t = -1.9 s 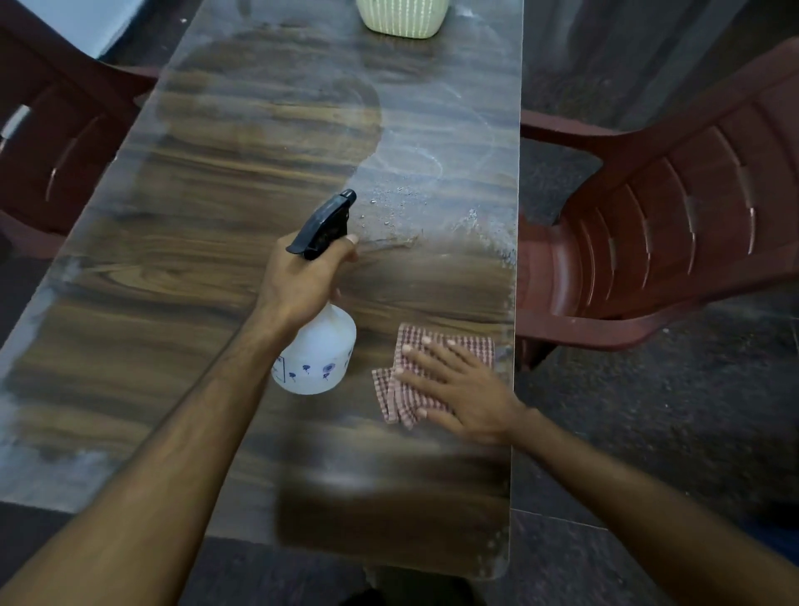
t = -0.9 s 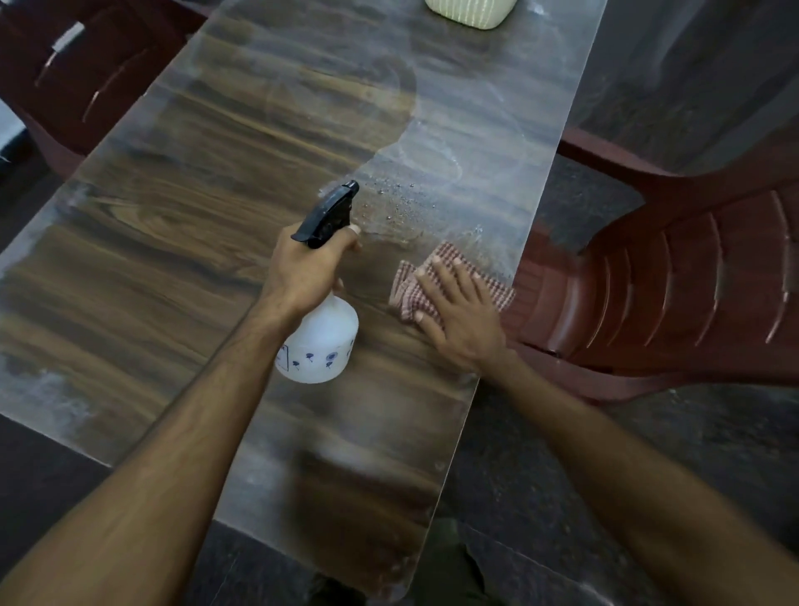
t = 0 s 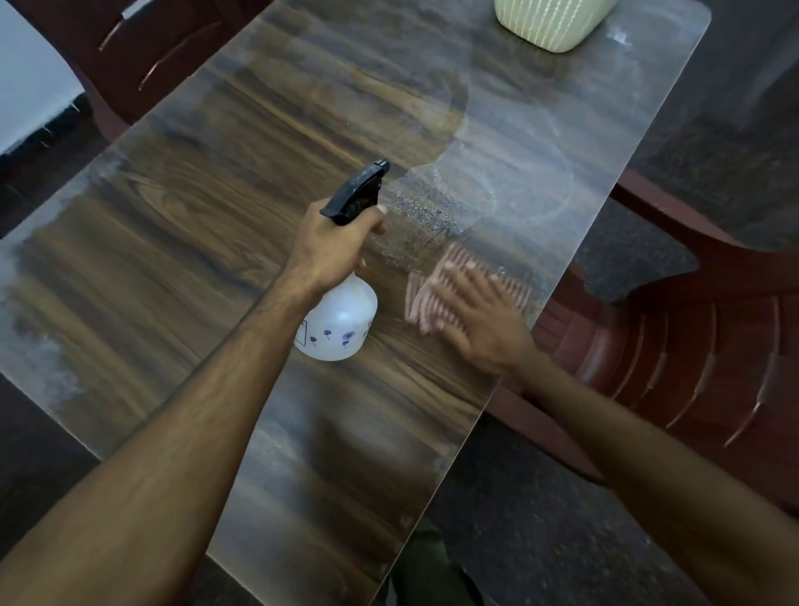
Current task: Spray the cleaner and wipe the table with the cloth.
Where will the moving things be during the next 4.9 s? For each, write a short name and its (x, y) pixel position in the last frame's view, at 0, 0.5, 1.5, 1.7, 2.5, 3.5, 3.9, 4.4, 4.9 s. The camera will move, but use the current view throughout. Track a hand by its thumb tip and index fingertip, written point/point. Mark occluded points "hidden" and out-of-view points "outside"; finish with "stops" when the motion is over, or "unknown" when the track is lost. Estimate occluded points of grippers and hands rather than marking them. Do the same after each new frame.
white spray bottle with black trigger: (340, 287) (290, 279) (281, 222) (307, 211) (417, 197) (475, 194) (474, 196) (464, 190) (442, 178)
red checkered cloth: (462, 287) (389, 327) (395, 178) (372, 242) (525, 207) (533, 221) (566, 191) (531, 209) (489, 197)
left hand: (381, 206)/(381, 215) (332, 194)/(336, 213) (308, 134)/(315, 147) (335, 125)/(341, 140) (455, 120)/(454, 130) (520, 121)/(519, 134) (519, 123)/(516, 139) (504, 121)/(504, 138) (474, 110)/(478, 125)
right hand: (438, 321)/(436, 280) (363, 367)/(358, 322) (364, 198)/(370, 167) (339, 288)/(330, 257) (501, 232)/(496, 198) (503, 246)/(506, 210) (539, 214)/(538, 181) (511, 235)/(503, 203) (465, 225)/(458, 193)

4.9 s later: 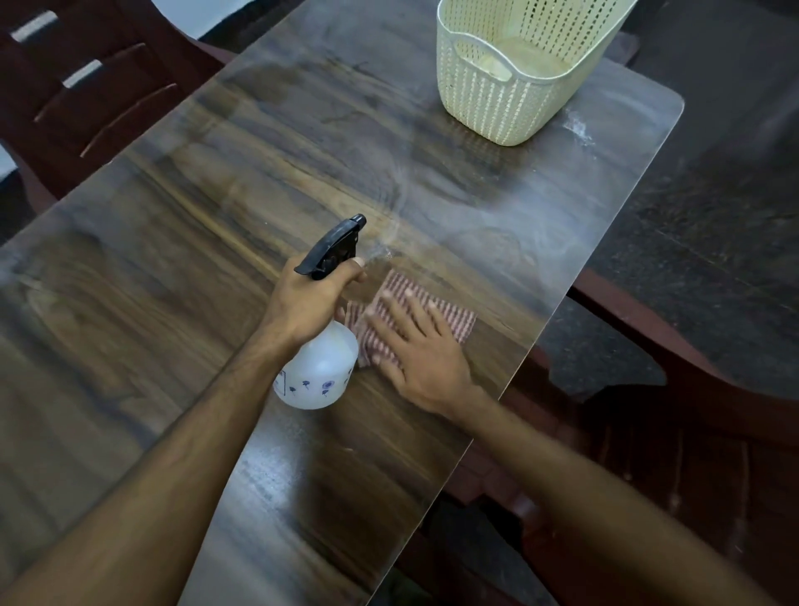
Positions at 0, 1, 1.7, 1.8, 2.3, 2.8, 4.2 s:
white spray bottle with black trigger: (320, 335) (300, 302) (312, 301) (317, 304) (348, 301) (376, 291) (356, 334)
red checkered cloth: (408, 319) (451, 203) (436, 209) (407, 220) (515, 224) (526, 256) (458, 260)
left hand: (361, 257)/(368, 271) (334, 223)/(339, 236) (350, 221)/(354, 231) (353, 224)/(356, 238) (385, 223)/(391, 237) (420, 216)/(420, 225) (392, 253)/(396, 266)
right hand: (376, 354)/(376, 310) (419, 218)/(427, 186) (403, 229)/(412, 194) (369, 242)/(376, 208) (482, 238)/(490, 204) (500, 280)/(496, 243) (434, 280)/(429, 247)

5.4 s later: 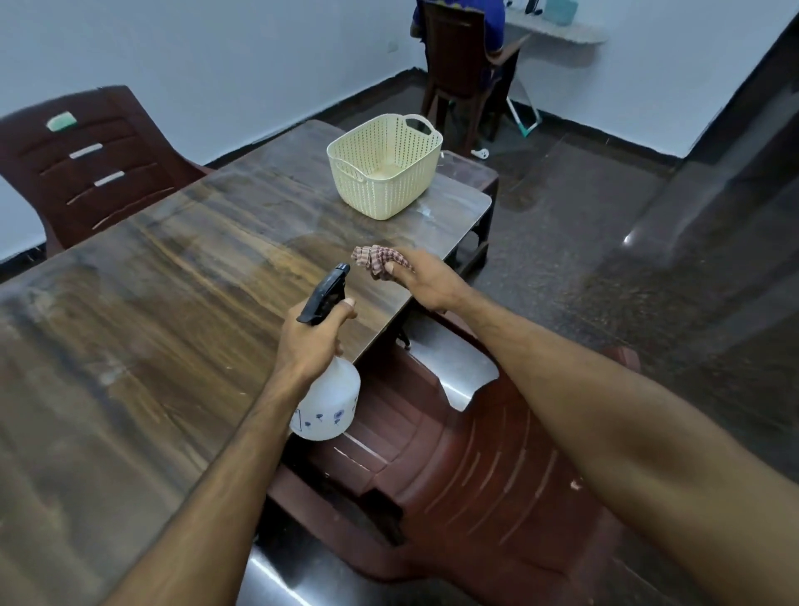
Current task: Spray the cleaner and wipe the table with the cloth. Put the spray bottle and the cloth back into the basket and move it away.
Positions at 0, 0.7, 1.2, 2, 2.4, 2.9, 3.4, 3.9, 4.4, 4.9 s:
white spray bottle with black trigger: (326, 374) (510, 318) (510, 245) (472, 123) (395, 108) (369, 156) (372, 175) stops
red checkered cloth: (381, 261) (546, 238) (528, 191) (465, 94) (394, 101) (371, 164) (401, 156) stops
cream plastic basket: (385, 165) (385, 165) (385, 165) (385, 165) (385, 165) (385, 165) (385, 165) (383, 162) (335, 152) (278, 149)
left hand: (348, 297)/(352, 305) (522, 243)/(513, 254) (509, 184)/(497, 198) (449, 77)/(458, 83) (381, 58)/(378, 76) (362, 126)/(352, 133) (382, 178)/(347, 160) (356, 181)/(350, 184) (307, 177)/(306, 181) (249, 171)/(246, 175)
right hand: (389, 264)/(385, 259) (551, 234)/(536, 234) (527, 187)/(516, 192) (453, 84)/(442, 96) (388, 102)/(385, 111) (375, 160)/(368, 164) (388, 134)/(378, 136) (402, 122)/(397, 116) (352, 105)/(344, 101) (294, 106)/(290, 105)

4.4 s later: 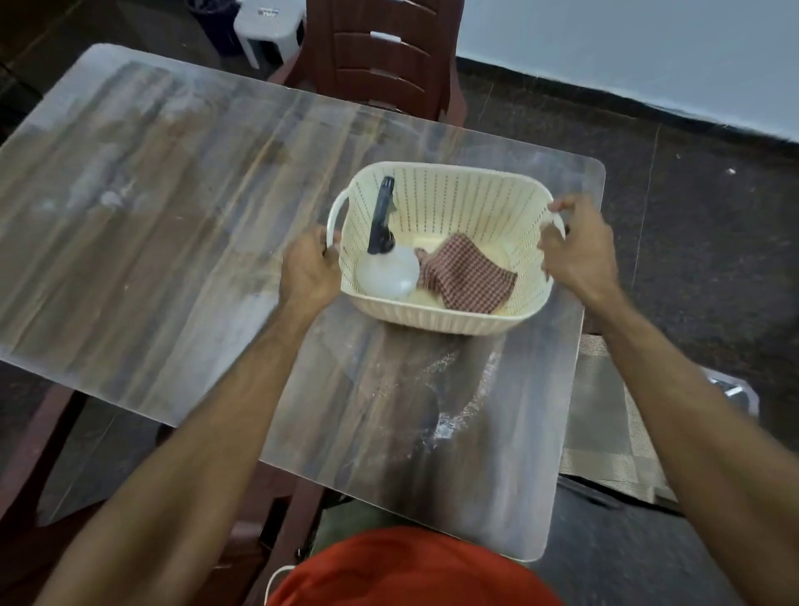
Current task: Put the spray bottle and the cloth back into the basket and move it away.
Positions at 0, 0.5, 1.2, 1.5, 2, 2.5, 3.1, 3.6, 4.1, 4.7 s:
white spray bottle with black trigger: (386, 256) (386, 256) (374, 162) (376, 163) (339, 74) (313, 295) (318, 443) (334, 460) (326, 470) (318, 455)
red checkered cloth: (466, 275) (466, 275) (420, 175) (424, 171) (421, 132) (455, 129) (438, 295) (474, 287) (499, 302) (489, 348)
cream plastic basket: (446, 247) (425, 169) stops
left hand: (329, 242)/(335, 243) (329, 165)/(333, 164) (379, 169)/(367, 148) (386, 150)/(372, 157) (347, 40)/(346, 48) (326, 215)/(325, 220) (349, 379)/(338, 379) (388, 422)/(375, 419) (390, 442)/(378, 433) (336, 388)/(329, 378)
right hand: (550, 223)/(556, 205) (509, 138)/(512, 131) (419, 198)/(431, 170) (419, 209)/(423, 184) (412, 135)/(431, 131) (462, 103)/(455, 110) (433, 249)/(435, 249) (470, 241)/(468, 237) (496, 261)/(499, 259) (469, 380)/(479, 352)

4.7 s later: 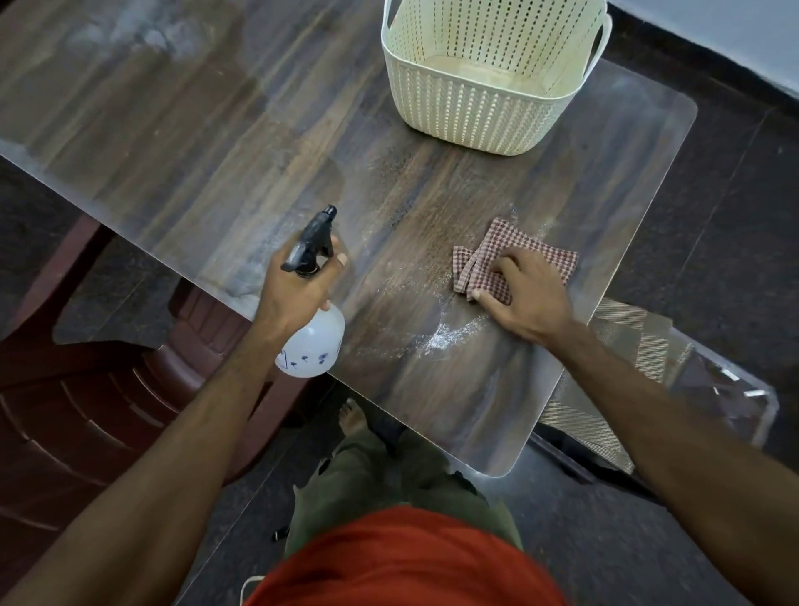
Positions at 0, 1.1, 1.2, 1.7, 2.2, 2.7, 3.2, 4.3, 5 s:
white spray bottle with black trigger: (311, 315) (259, 207) (257, 206) (241, 203) (257, 227) (262, 254) (308, 266) (408, 282) (386, 308)
red checkered cloth: (509, 262) (388, 203) (379, 226) (332, 211) (375, 233) (382, 264) (458, 294) (512, 326) (477, 356)
left hand: (342, 255)/(337, 247) (279, 147)/(273, 131) (275, 146)/(271, 134) (259, 141)/(257, 134) (281, 167)/(278, 154) (279, 187)/(276, 174) (332, 199)/(330, 186) (437, 223)/(436, 214) (416, 248)/(418, 237)
right hand: (479, 294)/(497, 274) (354, 225)/(368, 191) (352, 256)/(361, 220) (293, 240)/(301, 206) (339, 257)/(356, 223) (348, 286)/(359, 249) (432, 317)/(439, 277) (487, 352)/(489, 309) (448, 388)/(451, 342)

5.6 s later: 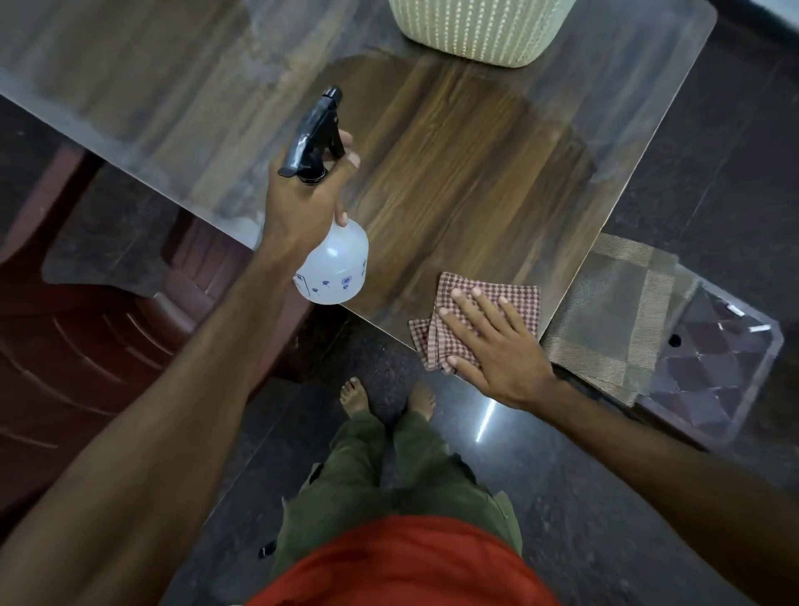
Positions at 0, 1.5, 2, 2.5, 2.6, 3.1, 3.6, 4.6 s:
white spray bottle with black trigger: (328, 227) (178, 165) (182, 154) (262, 137) (284, 127) (369, 108) (417, 100) (482, 44)
red checkered cloth: (476, 320) (355, 247) (369, 231) (485, 222) (515, 220) (604, 105) (527, 162) (630, 59)
left hand: (352, 154)/(351, 137) (181, 91)/(173, 71) (188, 77)/(185, 65) (285, 68)/(282, 50) (307, 60)/(308, 46) (395, 47)/(397, 37) (447, 41)/(454, 26) outside
right hand: (454, 356)/(449, 308) (328, 276)/(332, 237) (339, 257)/(349, 223) (449, 243)/(470, 207) (478, 240)/(500, 207) (566, 115)/(593, 92) (493, 181)/(508, 148) (595, 71)/(614, 42)

